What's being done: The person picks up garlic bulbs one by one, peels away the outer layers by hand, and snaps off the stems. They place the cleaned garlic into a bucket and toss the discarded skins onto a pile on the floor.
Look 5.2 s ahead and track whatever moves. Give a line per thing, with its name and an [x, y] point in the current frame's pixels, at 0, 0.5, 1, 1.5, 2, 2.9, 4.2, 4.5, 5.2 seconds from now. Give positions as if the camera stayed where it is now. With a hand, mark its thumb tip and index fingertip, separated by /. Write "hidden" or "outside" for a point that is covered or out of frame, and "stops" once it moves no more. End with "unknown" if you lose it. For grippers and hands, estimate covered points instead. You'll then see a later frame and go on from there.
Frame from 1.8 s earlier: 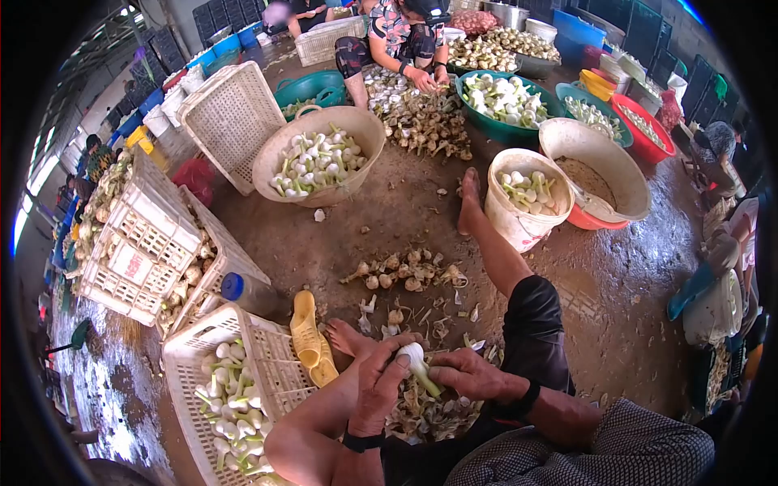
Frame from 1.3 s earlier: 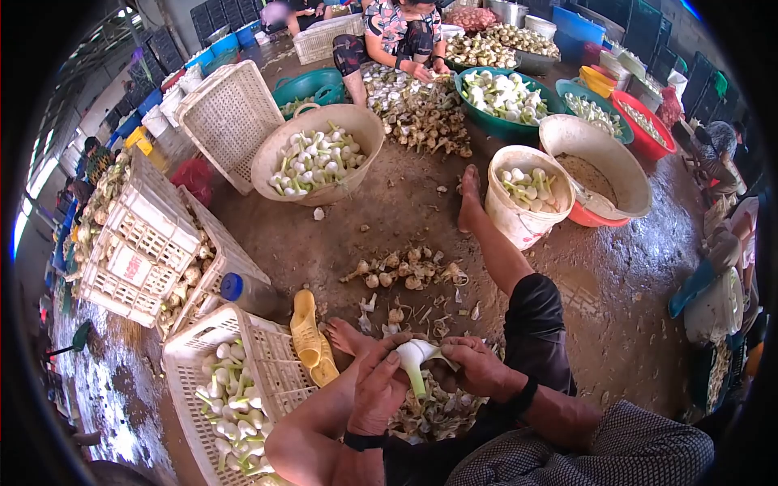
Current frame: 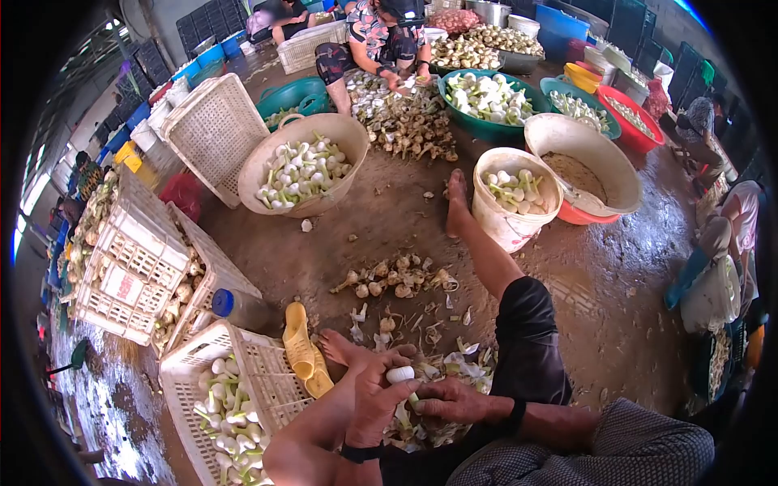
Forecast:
white garlic bulb with green stem: [401, 377] [533, 158] hidden hidden hidden hidden hidden hidden hidden
garlic bulb with stem: [387, 324] [387, 324] [387, 324] [378, 334] [407, 364] [400, 365] [390, 366] [393, 367] [398, 369]
left hand: [416, 384]/[409, 360] [357, 357]/[365, 347] [331, 361]/[342, 347] [362, 364]/[363, 348] [416, 379]/[401, 350] [405, 378]/[396, 353] [382, 381]/[385, 349] [381, 382]/[389, 351] [395, 379]/[397, 354]
right hand: [419, 408]/[416, 413] [529, 180]/[509, 189] [390, 315]/[392, 308] [391, 323]/[388, 323] [420, 355]/[410, 355] [414, 368]/[418, 376] [414, 372]/[408, 364] [417, 374]/[415, 375] [418, 370]/[419, 376]

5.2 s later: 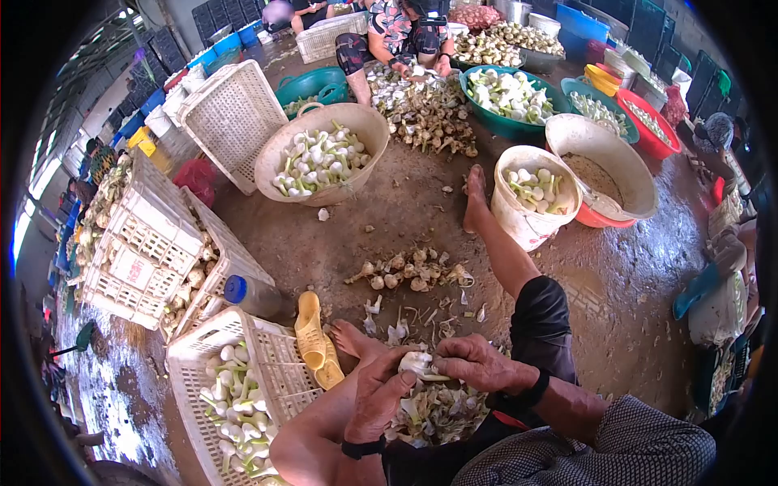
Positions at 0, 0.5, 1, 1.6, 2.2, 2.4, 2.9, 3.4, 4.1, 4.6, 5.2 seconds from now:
garlic bulb with stem: [416, 363] [416, 349] [417, 346] [419, 349] [430, 354] [432, 353] [432, 355] [430, 353] [440, 344] [425, 355] [428, 362]
left hand: [413, 373]/[416, 349] [409, 359]/[413, 357] [422, 370]/[422, 372] [426, 370]/[420, 377] [418, 381]/[429, 377] [424, 381]/[433, 377] [426, 379]/[430, 381] [429, 377]/[429, 382] [427, 373]/[419, 364] [426, 364]/[415, 357] [418, 366]/[414, 361]
right hand: [437, 366]/[437, 372] [432, 356]/[432, 362] [432, 365]/[428, 358] [435, 366]/[430, 355] [440, 364]/[437, 366] [442, 351]/[429, 347] [441, 350]/[434, 351] [439, 348]/[429, 347] [452, 332]/[438, 333] [435, 352]/[430, 355] [441, 354]/[429, 354]

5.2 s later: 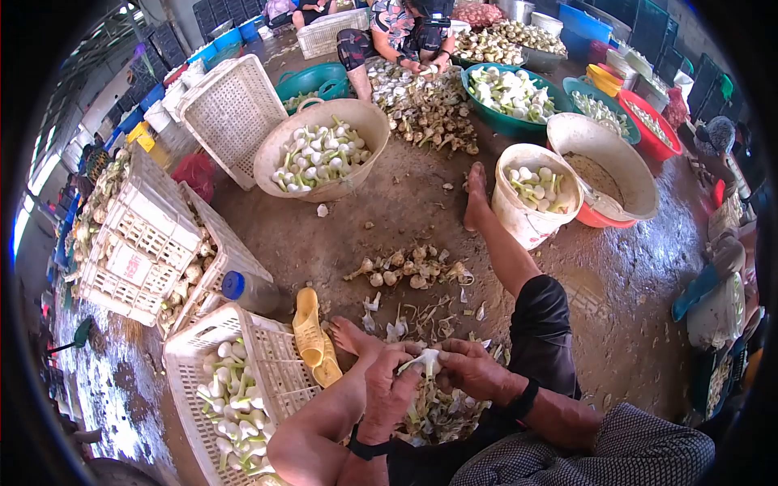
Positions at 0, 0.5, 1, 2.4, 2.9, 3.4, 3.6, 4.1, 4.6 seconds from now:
left hand: [418, 365]/[414, 360] [386, 356]/[389, 350] [429, 372]/[426, 348] [424, 368]/[418, 351] [418, 365]/[417, 348] [416, 372]/[411, 344] [423, 372]/[415, 347] [425, 372]/[419, 354] [429, 376]/[423, 354]
right hand: [441, 353]/[429, 353] [454, 342]/[432, 358] [446, 352]/[431, 368] [440, 362]/[440, 356] [442, 360]/[442, 357] [459, 342]/[459, 341] [454, 345]/[451, 346] [440, 366]/[436, 360] [443, 360]/[439, 360]

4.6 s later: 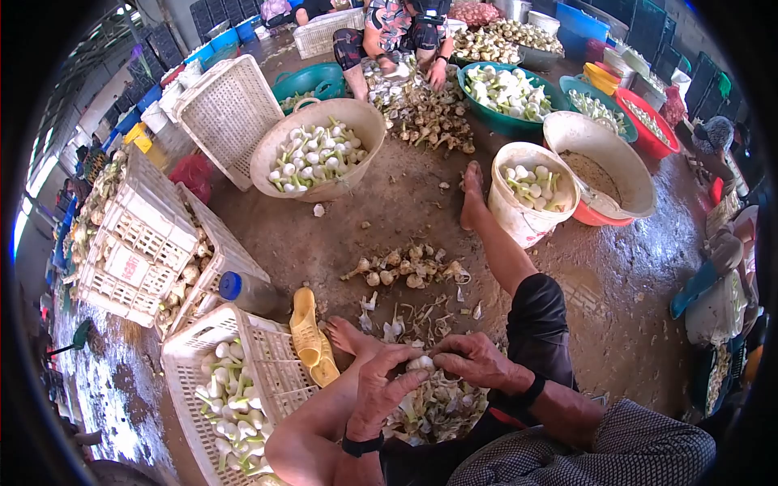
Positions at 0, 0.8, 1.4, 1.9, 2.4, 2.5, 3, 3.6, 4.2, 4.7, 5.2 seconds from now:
garlic bulb with thin stem: [421, 364] [423, 368] [424, 369] [410, 365] [417, 363] [416, 362] [519, 226] hidden hidden hidden hidden
left hand: [425, 375]/[419, 353] [428, 376]/[419, 358] [429, 374]/[423, 359] [389, 357]/[406, 347] [402, 355]/[413, 341] [401, 355]/[414, 343] [404, 356]/[415, 350] [401, 352]/[410, 345] [414, 367]/[417, 357] [348, 323]/[318, 313] [399, 348]/[385, 332]
right hand: [439, 359]/[436, 359] [438, 368]/[437, 363] [439, 364]/[439, 363] [441, 365]/[440, 381] [432, 384]/[436, 385] [432, 384]/[437, 384] [527, 235]/[517, 237] [442, 378]/[448, 384] [415, 300]/[417, 292] [408, 292]/[402, 278] [421, 359]/[410, 345]

